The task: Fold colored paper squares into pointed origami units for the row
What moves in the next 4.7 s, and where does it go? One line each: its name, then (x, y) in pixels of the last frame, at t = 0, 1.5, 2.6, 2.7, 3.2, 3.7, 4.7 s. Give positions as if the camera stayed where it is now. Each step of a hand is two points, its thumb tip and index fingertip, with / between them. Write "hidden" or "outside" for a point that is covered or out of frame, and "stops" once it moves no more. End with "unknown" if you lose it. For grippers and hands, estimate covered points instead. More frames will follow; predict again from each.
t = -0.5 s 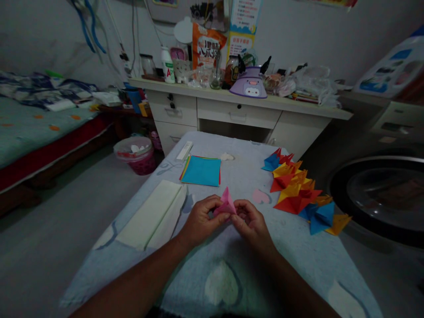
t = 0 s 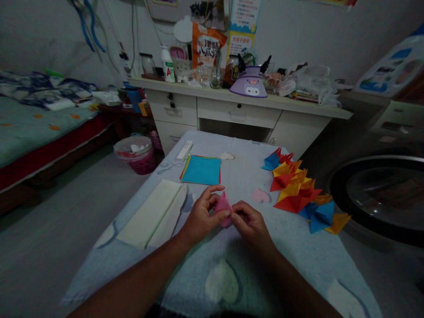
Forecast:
pink origami paper: (224, 209) (232, 219) (233, 225) stops
left hand: (230, 212)/(224, 191) (236, 221)/(233, 218) (235, 229)/(233, 225) (236, 229)/(232, 226) (233, 229)/(232, 228) (235, 231)/(234, 231) (233, 229)/(227, 232)
right hand: (230, 215)/(229, 217) (241, 209)/(238, 213) (241, 215)/(239, 217) (241, 215)/(240, 218) (237, 214)/(236, 214) (238, 217)/(236, 220) (239, 215)/(240, 222)

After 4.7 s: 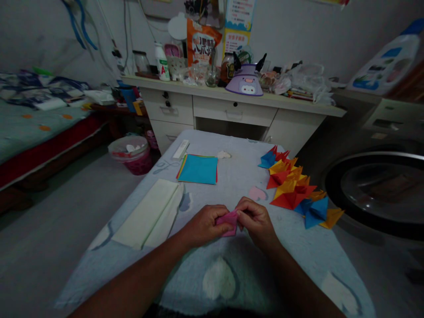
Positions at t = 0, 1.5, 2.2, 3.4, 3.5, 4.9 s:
pink origami paper: (228, 223) (229, 222) (228, 220) (225, 205) (225, 204) (230, 213)
left hand: (229, 227)/(224, 229) (231, 227)/(222, 230) (233, 221)/(224, 228) (227, 205)/(223, 209) stops
right hand: (235, 212)/(236, 219) (238, 207)/(238, 216) (232, 212)/(235, 219) (230, 211)/(233, 219) (230, 210)/(232, 218) (235, 203)/(236, 210)

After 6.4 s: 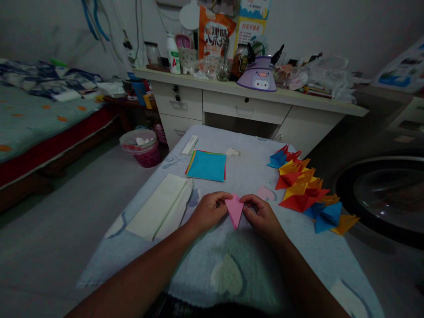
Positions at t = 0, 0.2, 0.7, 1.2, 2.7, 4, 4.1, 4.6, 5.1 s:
left hand: (227, 207)/(234, 200) (227, 208)/(234, 198) (226, 209)/(233, 200) (228, 210)/(233, 204) (233, 215)/(232, 214) (231, 215)/(232, 208) (231, 216)/(232, 209) (229, 208)/(233, 209) (232, 201)/(229, 206)

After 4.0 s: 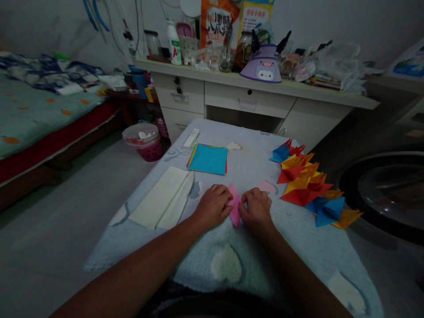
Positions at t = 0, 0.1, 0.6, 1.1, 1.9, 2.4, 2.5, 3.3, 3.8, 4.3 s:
left hand: (231, 207)/(233, 201) (232, 208)/(233, 202) (229, 200)/(234, 201) (233, 194)/(230, 198) (231, 195)/(230, 194) (225, 207)/(233, 200) (225, 207)/(232, 200) (227, 201)/(228, 196) stops
right hand: (241, 203)/(242, 203) (242, 203)/(242, 202) (238, 202)/(238, 199) (244, 197)/(244, 191) (243, 205)/(238, 196) (243, 208)/(237, 199) (241, 207)/(236, 199) (239, 198)/(238, 195) (236, 198)/(236, 199) (234, 199)/(238, 196)

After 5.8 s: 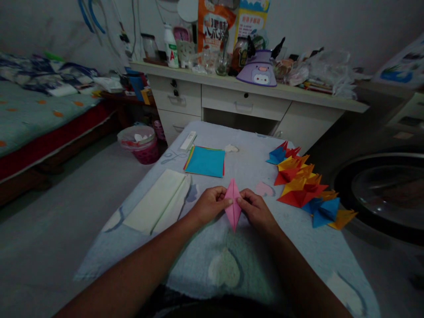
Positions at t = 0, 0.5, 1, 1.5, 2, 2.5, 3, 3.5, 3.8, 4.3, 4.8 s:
pink origami paper: (233, 205) (234, 206) (233, 207) (233, 206) (234, 205) (233, 207) (234, 201) (241, 195) (240, 195) (241, 195) (239, 191)
right hand: (237, 198)/(239, 204) (238, 198)/(243, 208) (241, 197)/(238, 207) (238, 205)/(237, 197) (238, 203)/(238, 194) (240, 205)/(240, 201) (240, 205)/(239, 206) (240, 201)/(239, 200) (242, 199)/(241, 197) (241, 199)/(242, 200) (236, 206)/(237, 198)

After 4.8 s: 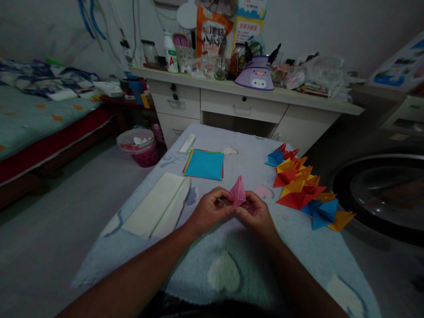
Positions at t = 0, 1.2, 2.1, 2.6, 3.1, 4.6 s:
pink origami paper: (238, 193) (237, 195) (234, 198) (233, 200) (233, 198) (228, 195)
left hand: (237, 208)/(233, 203) (235, 210)/(230, 205) (232, 204)/(227, 199) (233, 200)/(230, 192) (234, 204)/(230, 196) (231, 198)/(228, 191)

